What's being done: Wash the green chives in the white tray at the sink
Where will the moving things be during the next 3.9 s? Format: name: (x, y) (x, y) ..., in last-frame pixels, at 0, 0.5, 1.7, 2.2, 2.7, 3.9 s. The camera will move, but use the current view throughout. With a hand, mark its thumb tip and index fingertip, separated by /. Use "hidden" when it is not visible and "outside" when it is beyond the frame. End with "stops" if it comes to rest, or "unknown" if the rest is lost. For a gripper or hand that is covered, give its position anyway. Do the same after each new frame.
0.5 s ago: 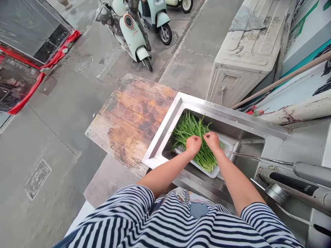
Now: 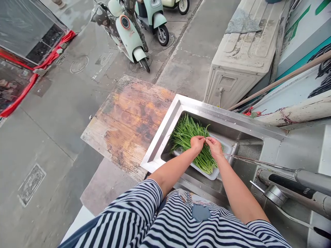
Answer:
white plastic tray: (204, 153) (204, 153) (203, 152) (206, 153) (208, 151) (213, 157)
bunch of green chives: (194, 143) (194, 143) (197, 143) (203, 144) (201, 144) (205, 147)
single chive piece: (205, 138) hidden (148, 117) stops
left hand: (205, 139)/(205, 138) (208, 141)/(211, 141) unknown

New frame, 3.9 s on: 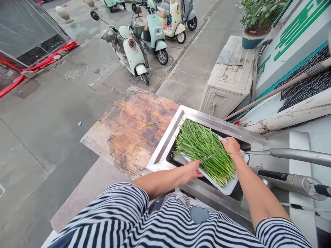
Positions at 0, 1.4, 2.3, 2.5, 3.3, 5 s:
white plastic tray: (212, 158) (220, 201) (216, 192) (215, 191) (215, 188) (235, 212)
bunch of green chives: (205, 150) (222, 188) (211, 185) (213, 181) (209, 172) (225, 189)
left hand: (201, 160)/(202, 162) (205, 179)/(200, 183) (226, 206)/(236, 191) (225, 202)/(234, 189) (215, 171)/(223, 169) (221, 201)/(228, 179)
right hand: (221, 140)/(224, 141) (251, 203)/(251, 206) unknown

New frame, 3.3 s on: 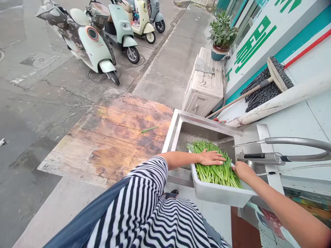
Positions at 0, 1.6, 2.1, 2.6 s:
white plastic tray: (220, 178) (243, 190) (251, 199) (208, 200)
bunch of green chives: (214, 165) (230, 176) (236, 184) (207, 186)
left hand: (224, 163)/(226, 160) (232, 185)/(231, 167) (237, 195)/(236, 175) (217, 195)/(223, 182)
right hand: (232, 167)/(234, 170) (254, 183)/(252, 184) (265, 194)/(264, 196) (229, 210)/(226, 204)

